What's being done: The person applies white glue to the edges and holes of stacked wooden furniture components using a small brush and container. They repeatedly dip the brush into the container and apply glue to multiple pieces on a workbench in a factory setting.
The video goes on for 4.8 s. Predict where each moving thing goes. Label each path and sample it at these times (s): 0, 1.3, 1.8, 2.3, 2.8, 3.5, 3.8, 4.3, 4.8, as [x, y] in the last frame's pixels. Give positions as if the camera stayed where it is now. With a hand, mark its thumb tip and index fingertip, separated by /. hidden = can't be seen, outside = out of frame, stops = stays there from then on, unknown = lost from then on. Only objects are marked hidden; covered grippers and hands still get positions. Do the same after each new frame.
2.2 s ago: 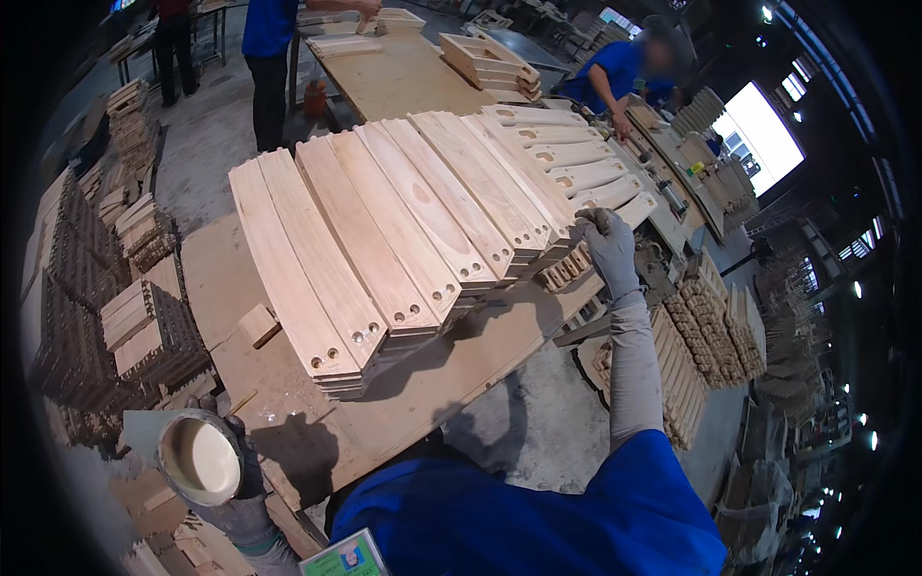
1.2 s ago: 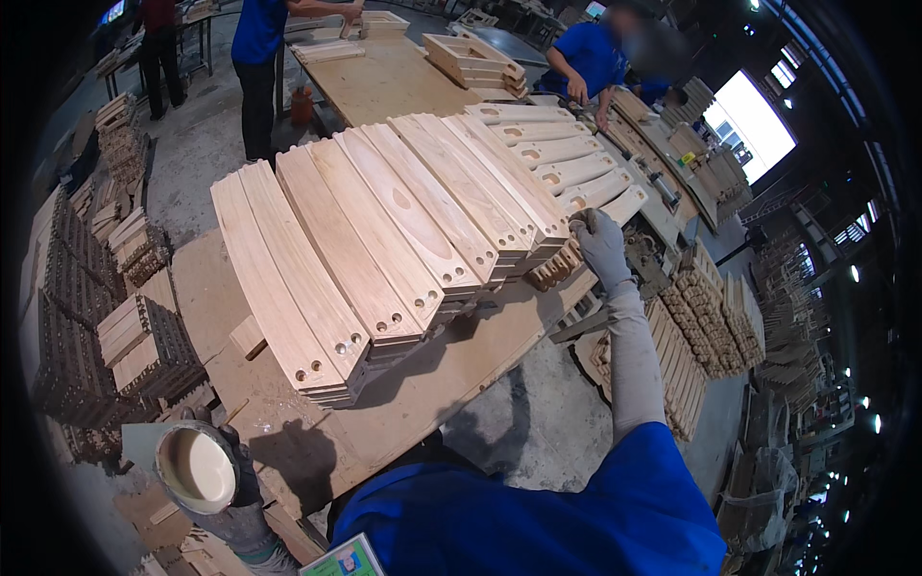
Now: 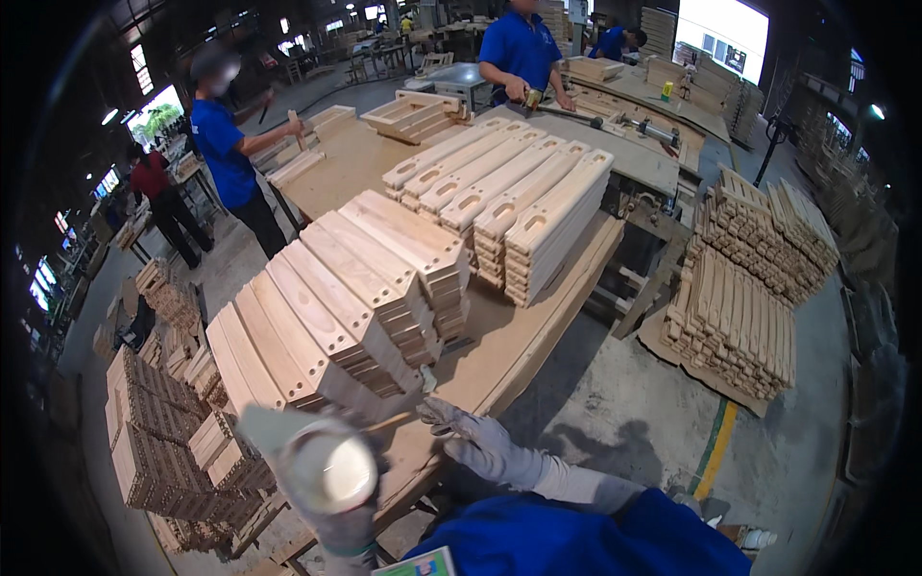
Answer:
white glue cup with a flat green sheet: [330, 467] [537, 164] [518, 140] [485, 136] [424, 167] [409, 179] stops
thin wooden glue brush: [403, 418] [627, 133] [568, 103] [536, 110] [443, 113] [401, 136] stops
left hand: [376, 464]/[309, 432] [548, 173]/[513, 153] [493, 135]/[493, 130] [459, 136]/[461, 127] [399, 171]/[403, 162] [415, 176]/[394, 177] [418, 176]/[396, 175] [422, 169]/[397, 171] [426, 177]/[395, 177]
right hand: [459, 431]/[443, 394] [624, 140]/[621, 130] [566, 112]/[565, 105] [538, 115]/[535, 110] [441, 103]/[440, 108] [395, 140]/[400, 143] stops

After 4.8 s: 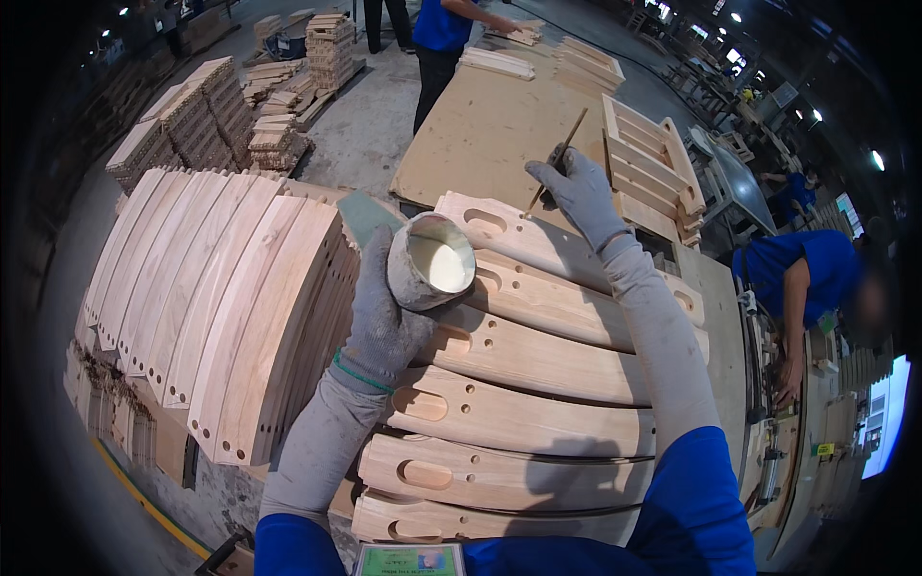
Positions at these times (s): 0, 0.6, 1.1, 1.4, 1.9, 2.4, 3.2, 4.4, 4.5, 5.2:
white glue cup with a flat green sheet: [431, 261] [433, 261] [443, 265] [453, 271] [438, 261] stops
thin wooden glue brush: [556, 163] [572, 186] [554, 224] [546, 241] [580, 238] [568, 226] [562, 235] [580, 306] [563, 305] [576, 289]
left hand: [460, 286]/[423, 231] [456, 294]/[410, 224] [423, 254]/[448, 224] [406, 233]/[457, 229] [388, 233]/[430, 225] [387, 232]/[430, 223] [386, 232]/[435, 223] [368, 234]/[430, 215] [367, 234]/[429, 215] [389, 235]/[441, 225]
right hand: [530, 167]/[546, 177] [564, 187]/[565, 183] [572, 212]/[557, 210] [575, 213]/[560, 220] [558, 235]/[561, 240] [539, 232]/[546, 233] [537, 245]/[543, 246] [562, 307]/[563, 291] [561, 309]/[562, 295] [551, 289]/[552, 289]

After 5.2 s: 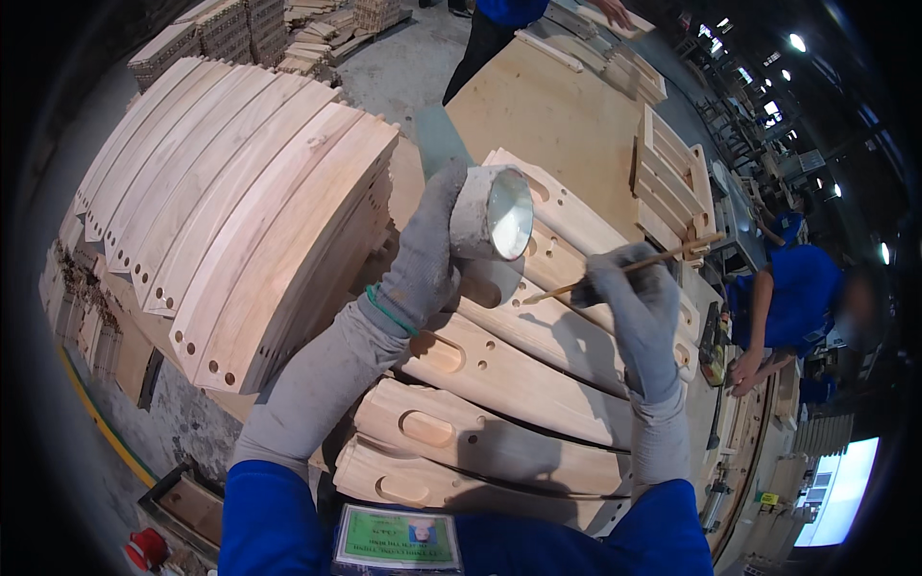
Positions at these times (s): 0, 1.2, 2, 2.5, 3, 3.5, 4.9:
white glue cup with a flat green sheet: [491, 213] [489, 214] [494, 327] [447, 335] [429, 319] [430, 320] [453, 441]
thin wooden glue brush: [622, 269] [591, 274] [644, 415] [638, 376] [564, 345] [565, 327] [625, 507]
left hand: [456, 168]/[503, 175] [455, 207]/[482, 163] [468, 339]/[469, 243] [385, 309]/[450, 265] [365, 280]/[429, 267] [361, 280]/[430, 268] [406, 438]/[427, 354]
right hand: [602, 263]/[597, 265] [546, 288]/[552, 279] [626, 419]/[655, 407] [639, 371]/[640, 359] [522, 354]/[532, 350] [526, 333]/[535, 331] [612, 509]/[636, 499]

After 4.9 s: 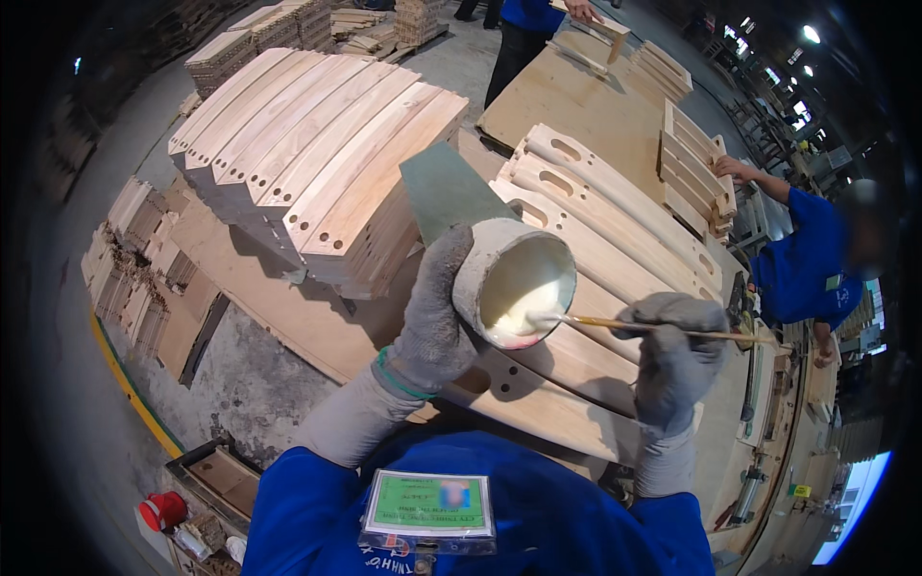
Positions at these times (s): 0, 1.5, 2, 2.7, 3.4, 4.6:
white glue cup with a flat green sheet: [514, 284] [472, 290] [475, 292] [480, 306] [475, 344] [471, 315]
thin wooden glue brush: [655, 330] [609, 288] [584, 301] [637, 338] [619, 381] [583, 383]
left hand: [482, 266]/[496, 222] [420, 268]/[470, 247] [420, 264]/[468, 247] [431, 309]/[461, 260] [417, 328]/[468, 295] [422, 299]/[457, 273]
right hand: [645, 332]/[662, 322] [574, 295]/[569, 291] [553, 311]/[559, 308] [616, 336]/[624, 324] [617, 374]/[615, 369] [531, 407]/[535, 377]

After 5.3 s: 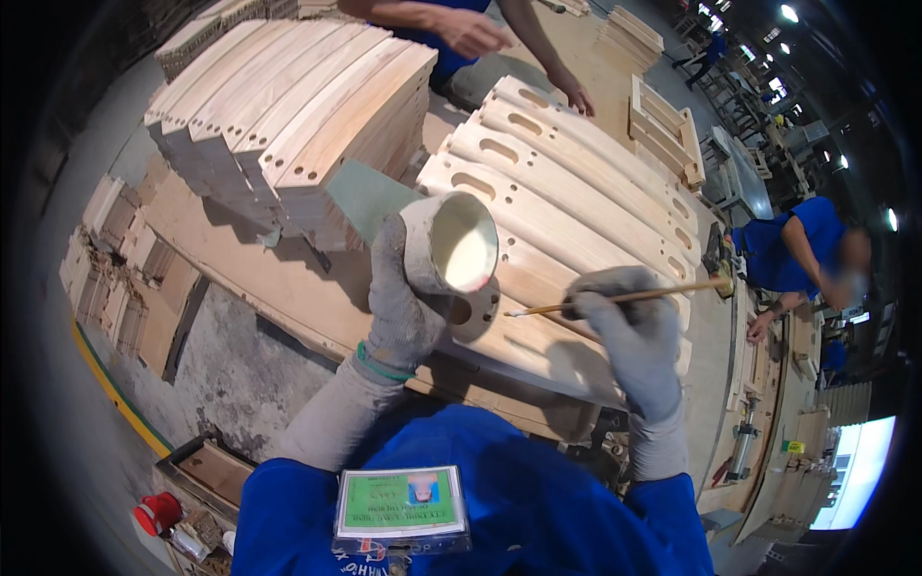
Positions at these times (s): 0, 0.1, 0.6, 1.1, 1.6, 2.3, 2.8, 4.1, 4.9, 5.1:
white glue cup with a flat green sheet: [451, 243] [480, 256] [603, 292] [656, 304] [601, 293] [592, 305] [595, 308] [656, 259] [619, 296] [624, 297]
thin wooden glue brush: [617, 298] [666, 313] [681, 430] [715, 422] [731, 187] [684, 163] [686, 157] [722, 343] [710, 202] [702, 201]
left hand: [388, 219]/[443, 198] [410, 221]/[468, 204] [556, 273]/[589, 237] [630, 281]/[646, 246] [581, 268]/[598, 269] [579, 283]/[585, 275] [574, 274]/[587, 272] [663, 276]/[631, 212] [620, 296]/[614, 277] [625, 314]/[622, 280]
right hand: [577, 309]/[582, 292] [627, 309]/[643, 288] [667, 428]/[666, 427] [703, 422]/[716, 415] [734, 180]/[726, 183] [679, 160]/[679, 165] [679, 156]/[678, 160] [698, 354]/[713, 343] [707, 195]/[702, 204] [696, 197]/[693, 202]

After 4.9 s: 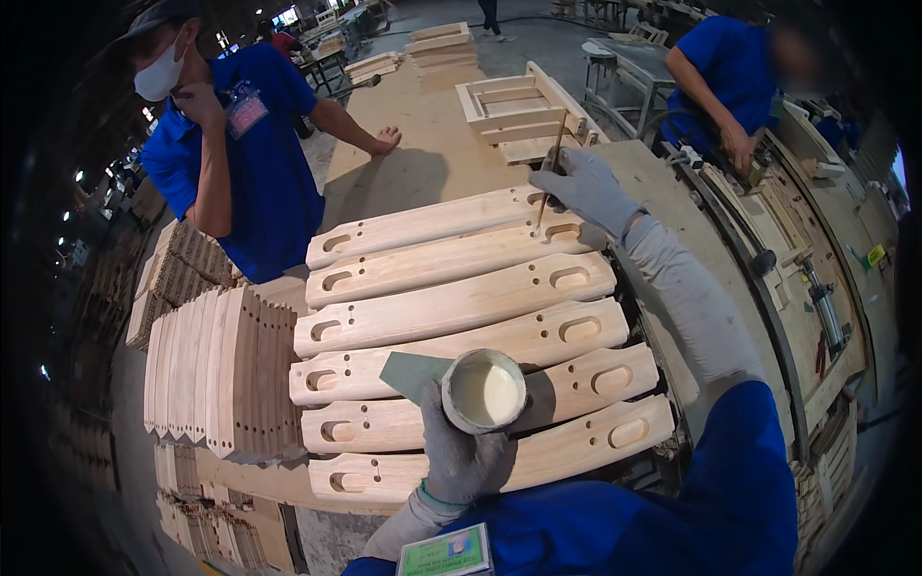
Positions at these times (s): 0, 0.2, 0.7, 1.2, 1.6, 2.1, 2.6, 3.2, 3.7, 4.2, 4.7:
white glue cup with a flat green sheet: [483, 390] [485, 392] [486, 395] [488, 398] [482, 389] [444, 385] [415, 401] [454, 387] [482, 389] stops
thin wooden glue brush: [550, 173] [549, 177] [535, 173] [532, 179] [545, 176] [583, 363] [588, 464] [569, 288] [537, 220] [535, 205] [534, 224]
left hand: [471, 399]/[477, 369] [493, 410]/[476, 373] [481, 401]/[475, 370] [436, 392]/[477, 369] [491, 411]/[460, 369] [475, 412]/[393, 375] [400, 427]/[371, 377] [486, 408]/[432, 373] [519, 429]/[450, 380] [508, 422]/[444, 378] [504, 426]/[440, 381]
right hand: [536, 174]/[549, 180] [534, 184]/[545, 184] [524, 181]/[537, 177] [522, 191]/[536, 184] [532, 179]/[540, 180] [542, 389]/[544, 371] [569, 476]/[576, 466] [578, 275]/[584, 275] [526, 230]/[543, 228] [519, 218]/[532, 210] [523, 233]/[537, 225]

